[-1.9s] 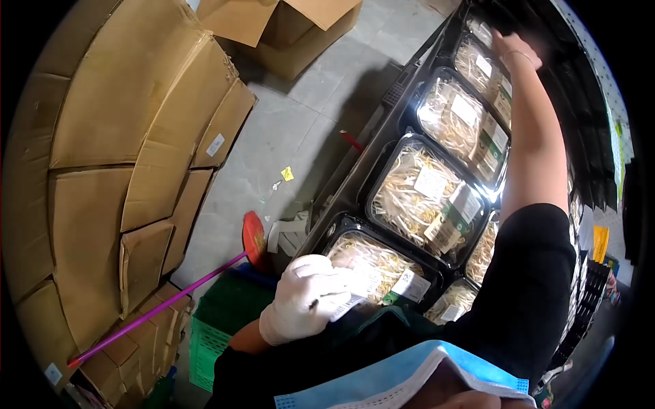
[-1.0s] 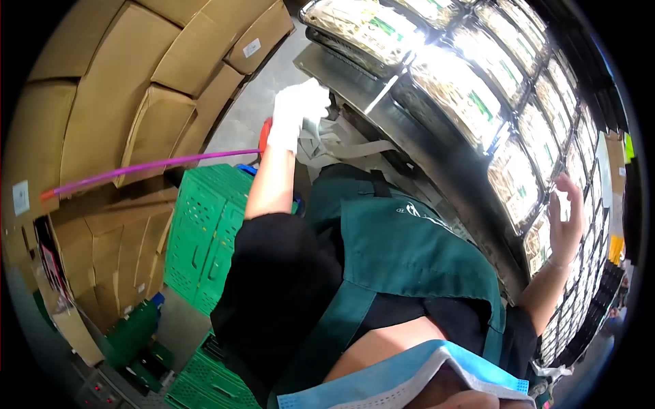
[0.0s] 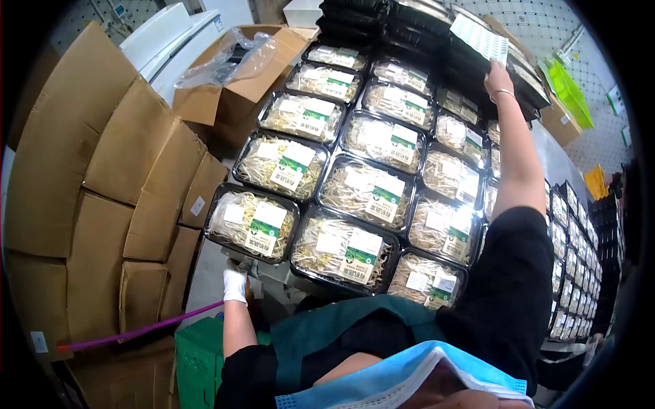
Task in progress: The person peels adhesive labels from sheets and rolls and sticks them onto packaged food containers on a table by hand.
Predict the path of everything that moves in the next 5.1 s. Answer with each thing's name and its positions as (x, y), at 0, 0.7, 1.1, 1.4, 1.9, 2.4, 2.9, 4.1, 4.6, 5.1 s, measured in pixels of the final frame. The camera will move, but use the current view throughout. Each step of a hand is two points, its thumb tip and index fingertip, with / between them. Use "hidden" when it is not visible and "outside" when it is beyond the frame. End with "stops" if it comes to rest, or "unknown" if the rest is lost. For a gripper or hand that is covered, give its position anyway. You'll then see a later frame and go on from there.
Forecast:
sheet of round green stickers: (479, 39) (472, 97) (468, 93) (484, 111) outside (326, 408) (176, 341) (181, 279) (169, 275) (173, 267)
left hand: (251, 259)/(241, 251) (185, 306)/(185, 301) (189, 307)/(192, 306) (182, 278)/(166, 265) (347, 339)/(347, 328) (295, 347)/(297, 336) (187, 298)/(191, 290) (158, 266)/(158, 259) (144, 266)/(144, 262) (138, 269)/(135, 264)
right hand: (490, 73)/(489, 57) (466, 104)/(478, 124) (476, 108)/(479, 119) (488, 107)/(484, 84) (436, 338)/(450, 316) (378, 344)/(385, 316) (222, 299)/(206, 292) (268, 161)/(286, 132) (314, 117)/(336, 100) (332, 96)/(348, 81)

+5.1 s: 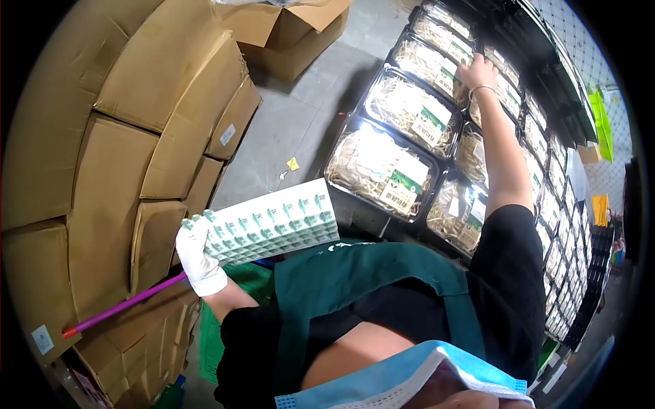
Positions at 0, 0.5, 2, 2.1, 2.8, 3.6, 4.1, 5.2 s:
sheet of round green stickers: (269, 223) (342, 186) (381, 150) (380, 150) (379, 157) (406, 176) (420, 239) (427, 272)
left hand: (201, 226)/(195, 218) (252, 166)/(253, 156) (336, 134)/(335, 120) (335, 135)/(334, 122) (319, 140)/(318, 130) (339, 143)/(336, 134) (373, 222)/(369, 209) (398, 240)/(397, 226)
right hand: (460, 62)/(474, 54) (457, 44)/(472, 43) (442, 8)/outside (443, 11)/outside (513, 70)/(526, 74) (475, 170)/(474, 146) (481, 227)/(489, 196) (474, 248)/(472, 240)

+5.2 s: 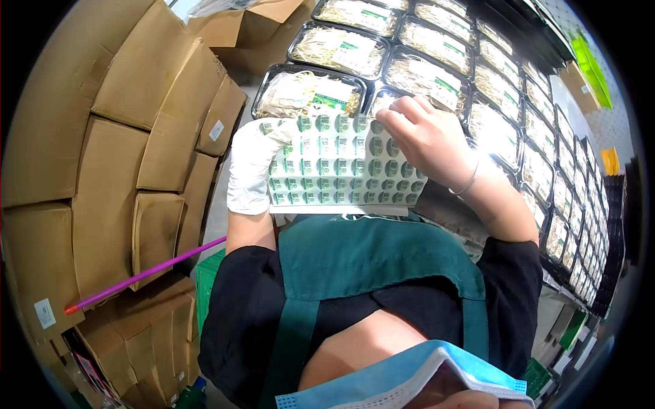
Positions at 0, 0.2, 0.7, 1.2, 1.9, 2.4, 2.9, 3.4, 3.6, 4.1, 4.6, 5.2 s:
sheet of round green stickers: (343, 164) (345, 160) (304, 149) (283, 148) (285, 149) (345, 164) (485, 219) (468, 231) (460, 218) (412, 205) (399, 198) (389, 183)
left hand: (290, 127)/(294, 120) (293, 118)/(301, 111) (247, 127)/(251, 124) (223, 128)/(227, 125) (227, 122)/(232, 118) (282, 118)/(285, 113) (479, 181)/(474, 169) (455, 190)/(456, 183) (436, 183)/(439, 173) (361, 168)/(362, 164) (338, 169)/(344, 168) (318, 161)/(324, 168)
right hand: (401, 133)/(385, 117) (394, 135)/(387, 122) (435, 37)/(453, 12) (425, 77)/(444, 53) (406, 134)/(420, 108) (480, 184)/(488, 186) (513, 199)/(518, 172) (488, 208)/(485, 197) (498, 191)/(499, 185) (496, 124)/(509, 100) (497, 88)/(509, 68) (503, 58)/(517, 50)

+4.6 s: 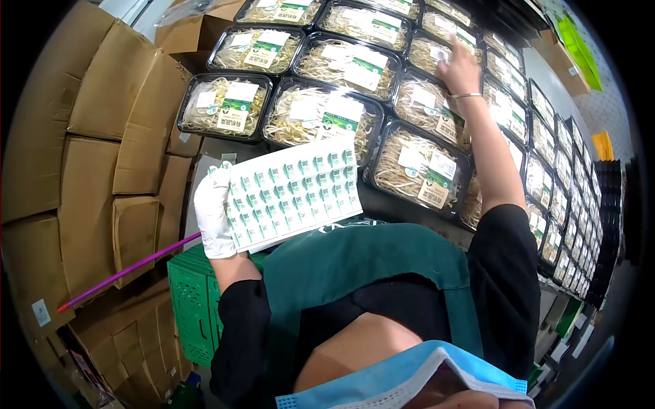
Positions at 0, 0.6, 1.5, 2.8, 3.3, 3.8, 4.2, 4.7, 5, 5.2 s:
sheet of round green stickers: (293, 192) (280, 178) (384, 145) (458, 277) (444, 272) (436, 280) (418, 290) (445, 268) (460, 261) (461, 254)
left hand: (222, 171)/(232, 169) (204, 166)/(212, 171) (379, 94)/(374, 83) (441, 289)/(444, 259) (408, 275)/(408, 265) (402, 271)/(401, 255) (378, 278)/(382, 264) (413, 248)/(403, 241) (431, 236)/(425, 236) (428, 226)/(426, 220)
right hand: (441, 61)/(455, 37) (456, 30)/(472, 20) (433, 51)/(417, 31) (513, 185)/(519, 177) (532, 194)/(532, 179) (479, 267)/(483, 245) (467, 279)/(469, 265) (497, 252)/(508, 229) (495, 240)/(494, 233) (494, 233)/(495, 231)

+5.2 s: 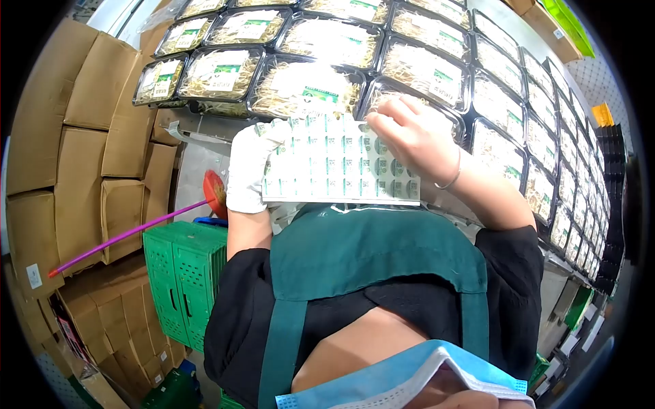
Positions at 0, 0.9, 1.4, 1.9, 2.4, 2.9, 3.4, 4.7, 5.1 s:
sheet of round green stickers: (341, 162) (311, 147) (308, 150) (312, 163) (373, 152) (459, 164) (417, 229) (403, 218) (395, 225)
left hand: (286, 129)/(290, 127) (248, 139)/(250, 137) (243, 149)/(244, 149) (238, 168)/(242, 165) (293, 126)/(291, 126) (427, 136)/(425, 129) (390, 195)/(389, 187) (354, 208)/(350, 196) (346, 206)/(346, 198)
right hand: (387, 130)/(378, 122) (448, 10)/outside outside outside (498, 33)/(509, 36) (501, 121)/(488, 97) (430, 193)/(425, 189) (506, 107)/(520, 84) (499, 160)/(510, 142)

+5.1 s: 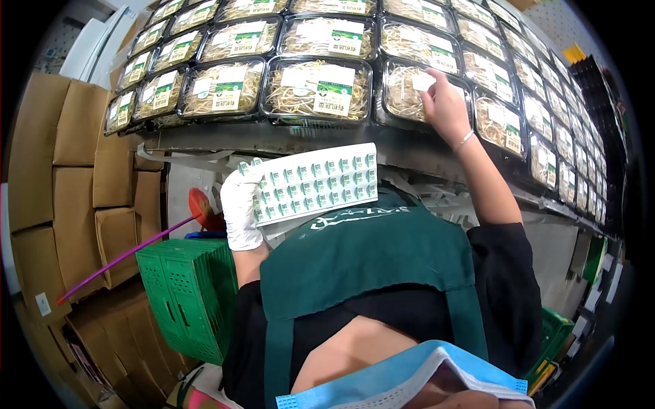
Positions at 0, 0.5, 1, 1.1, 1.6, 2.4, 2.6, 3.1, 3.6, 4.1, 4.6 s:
sheet of round green stickers: (314, 184) (359, 189) (503, 180) (511, 181) (496, 181) (462, 142) (468, 142) (484, 150) (479, 150) (458, 133) (452, 137)
left hand: (255, 173)/(257, 167) (305, 160)/(306, 154) (493, 159)/(489, 148) (503, 162)/(498, 150) (491, 181)/(474, 151) (405, 143)/(398, 131) (418, 142)/(412, 131) (452, 144)/(447, 127) (452, 134)/(444, 127) (423, 117)/(419, 113) (419, 130)/(416, 132)
right hand: (421, 91)/(426, 69) (498, 124)/(505, 128) (506, 149)/(506, 137) (513, 150)/(515, 144) (482, 70)/(484, 57) (507, 113)/(500, 92) (502, 125)/(497, 103) (514, 134)/(508, 118) (514, 132)/(516, 107) (502, 96)/(500, 88) (475, 6)/(483, 5)

